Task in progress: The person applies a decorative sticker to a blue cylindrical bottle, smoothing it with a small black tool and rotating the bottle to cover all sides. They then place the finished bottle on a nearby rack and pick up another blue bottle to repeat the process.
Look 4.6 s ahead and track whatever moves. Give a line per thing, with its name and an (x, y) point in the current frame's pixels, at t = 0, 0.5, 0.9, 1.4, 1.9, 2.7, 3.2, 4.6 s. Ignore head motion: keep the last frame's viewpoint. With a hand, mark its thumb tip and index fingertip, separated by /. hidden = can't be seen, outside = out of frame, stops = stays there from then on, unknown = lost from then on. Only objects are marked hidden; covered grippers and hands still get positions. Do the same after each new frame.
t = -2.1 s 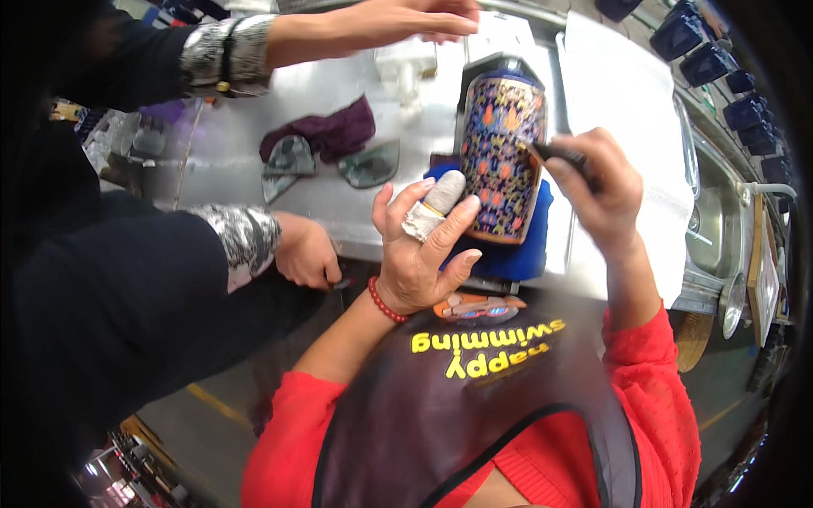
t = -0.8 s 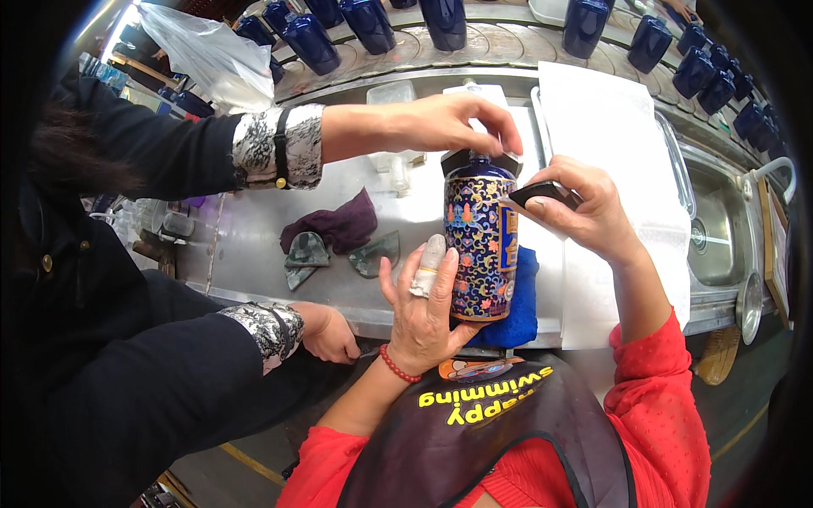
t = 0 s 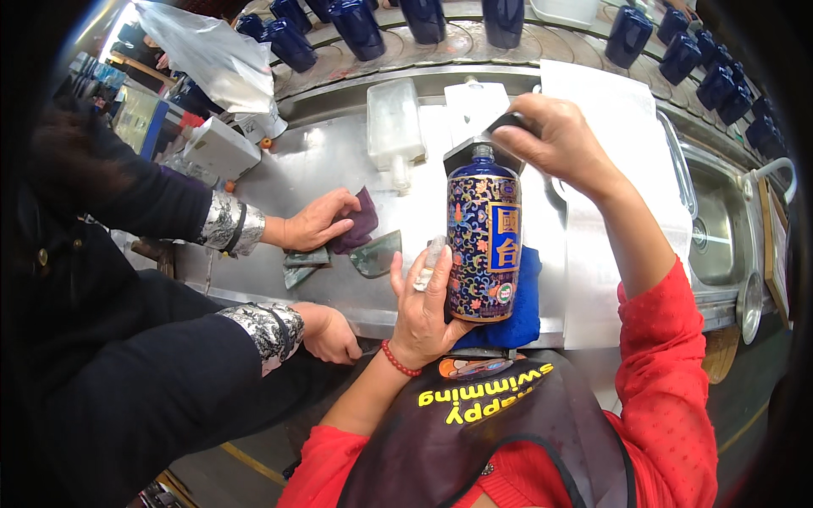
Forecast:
small black scraper: (508, 126) (543, 179) (480, 240) (490, 246) (469, 272) (494, 273) (513, 194) (490, 346)
left hand: (486, 318)/(446, 249) (478, 268)/(453, 167) (494, 343)/(452, 234) (489, 329)/(449, 254) (485, 318)/(444, 252) stops
right hand: (495, 135)/(500, 132) (537, 167)/(535, 168) (508, 273)/(504, 262) (488, 253)/(490, 239) (495, 282)/(489, 275) (506, 284)/(502, 274) (523, 209)/(517, 203) (507, 330)/(504, 323)

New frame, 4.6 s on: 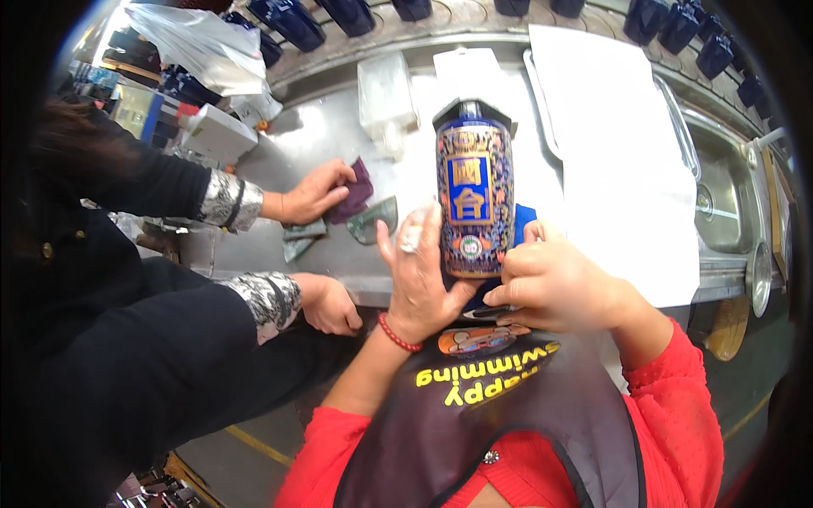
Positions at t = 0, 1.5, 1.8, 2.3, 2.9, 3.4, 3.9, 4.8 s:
small black scraper: (489, 305) (477, 180) (504, 140) (532, 170) (532, 171) (533, 170) (531, 166) (519, 240)
left hand: (484, 276)/(435, 205) (485, 276)/(433, 207) (485, 276)/(445, 206) (497, 297)/(464, 187) (499, 266)/(483, 183) (510, 300)/(506, 227) (508, 339)/(512, 295) (473, 302)/(471, 265)
right hand: (506, 288)/(502, 281) (494, 197)/(501, 194) (503, 160)/(509, 154) (530, 168)/(527, 162) (527, 167)/(525, 163) (528, 168)/(527, 165) (526, 166)/(529, 158) (522, 250)/(517, 232)

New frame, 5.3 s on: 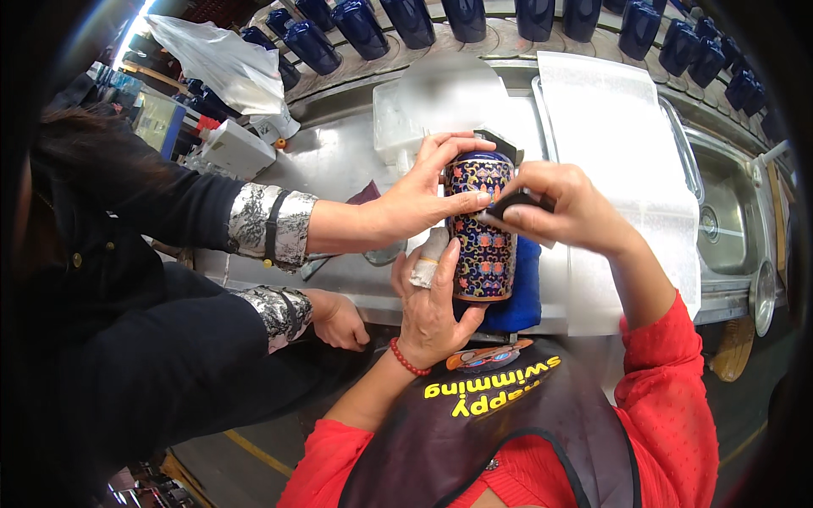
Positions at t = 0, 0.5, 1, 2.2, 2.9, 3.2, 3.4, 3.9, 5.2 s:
small black scraper: (511, 207) (514, 192) (494, 151) (501, 209) (517, 224) (521, 217) (502, 341) (499, 320) (565, 261)
left hand: (477, 301)/(452, 242) (491, 302)/(454, 235) (496, 300)/(446, 232) (486, 294)/(440, 228) (485, 296)/(441, 227) (491, 295)/(447, 227) (487, 296)/(443, 227) (486, 303)/(440, 229) (464, 138)/(477, 147)
right hand: (515, 215)/(510, 203) (516, 197)/(508, 188) (489, 157)/(486, 144) (514, 217)/(506, 203) (520, 270)/(513, 255) (518, 270)/(516, 255) (519, 324)/(509, 315) (523, 318)/(519, 303) (560, 261)/(563, 248)

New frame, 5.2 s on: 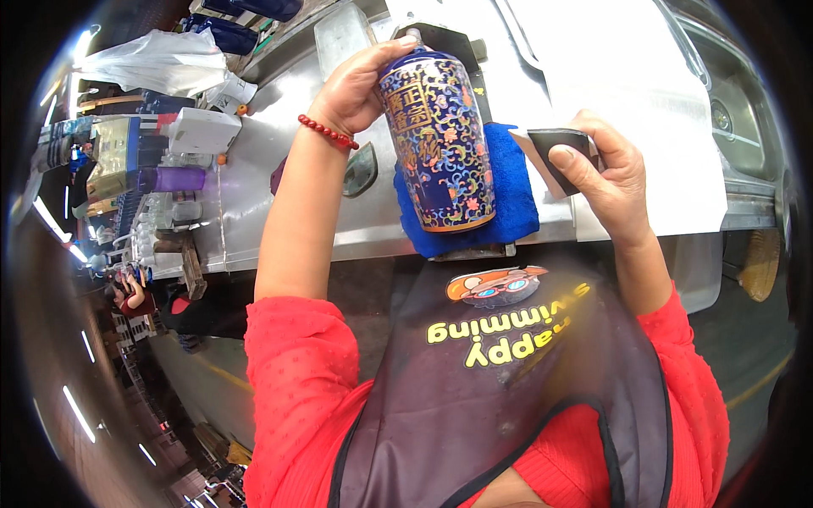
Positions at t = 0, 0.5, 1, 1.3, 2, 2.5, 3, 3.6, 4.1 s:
blue bottle with ornate pattern: (436, 140) (398, 161) (404, 174) (404, 182) (349, 231) (313, 323) (320, 393) (406, 400) (427, 393)
small black scraper: (556, 155) (535, 180) (546, 239) (538, 261) (512, 255) (434, 308) (362, 314) (326, 198) (360, 205)
left hand: (403, 41)/(424, 47) (296, 111)/(323, 95) (302, 133)/(306, 123) (307, 155)/(306, 139) (272, 260)/(262, 239) (274, 354)/(264, 341) (320, 392)/(313, 395) (404, 397)/(404, 403) (426, 394)/(427, 399)
right hand: (549, 155)/(551, 140) (534, 180)/(532, 168) (551, 224)/(527, 221) (539, 236)/(527, 240) (516, 243)/(507, 243) (428, 298)/(432, 292) (340, 307)/(346, 304) (290, 205)/(304, 185) (326, 208)/(326, 175)

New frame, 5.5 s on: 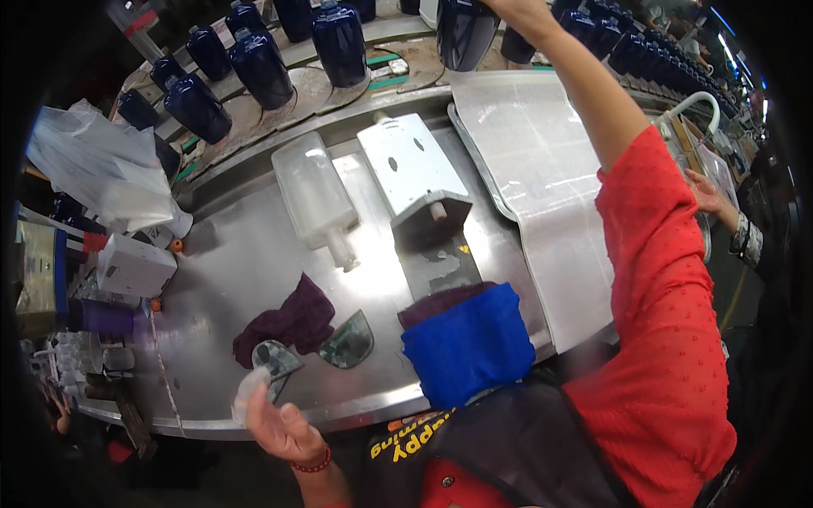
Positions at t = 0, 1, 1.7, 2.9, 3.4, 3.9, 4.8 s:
glossy blue bottle: (466, 32) (444, 281) (453, 247) (437, 275) (453, 281) (452, 289) (460, 270)
ornate decorative sticker: hidden hidden (534, 112) (534, 112) (503, 103) (492, 90) (529, 114)
left hand: (285, 410)/(252, 382) (455, 273)/(446, 247) (415, 221)/(455, 211) (485, 345)/(452, 293) (479, 349)/(468, 299) (491, 343)/(473, 298) (501, 346)/(438, 287)
right hand: outside (492, 288)/(482, 236) (510, 350)/(511, 252) (509, 215)/(493, 198) (487, 94)/(478, 62) (480, 67)/(485, 61) (541, 105)/(544, 104)

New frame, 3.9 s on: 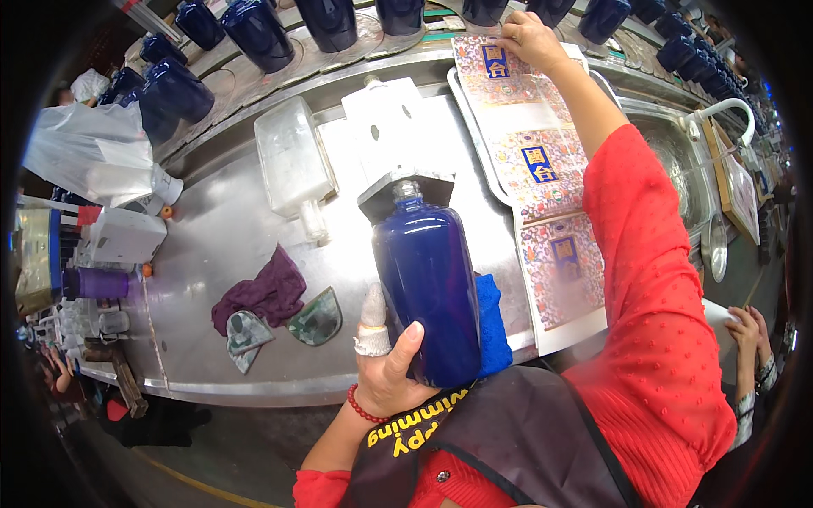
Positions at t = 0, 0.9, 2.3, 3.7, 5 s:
glossy blue bottle: (427, 290) (437, 271) (440, 288) (440, 288) (420, 266)
ornate decorative sticker: (508, 67) (550, 98) (568, 461) (437, 323) (444, 323)
left hand: (456, 357)/(430, 321) (464, 365)/(395, 301) (518, 406)/(506, 343) (371, 268)/(356, 230) (413, 345)/(367, 241)
right hand: (497, 41)/(505, 34) (563, 91)/(568, 90) (581, 374)/(624, 377) (481, 243)/(481, 200) (462, 309)/(462, 223)

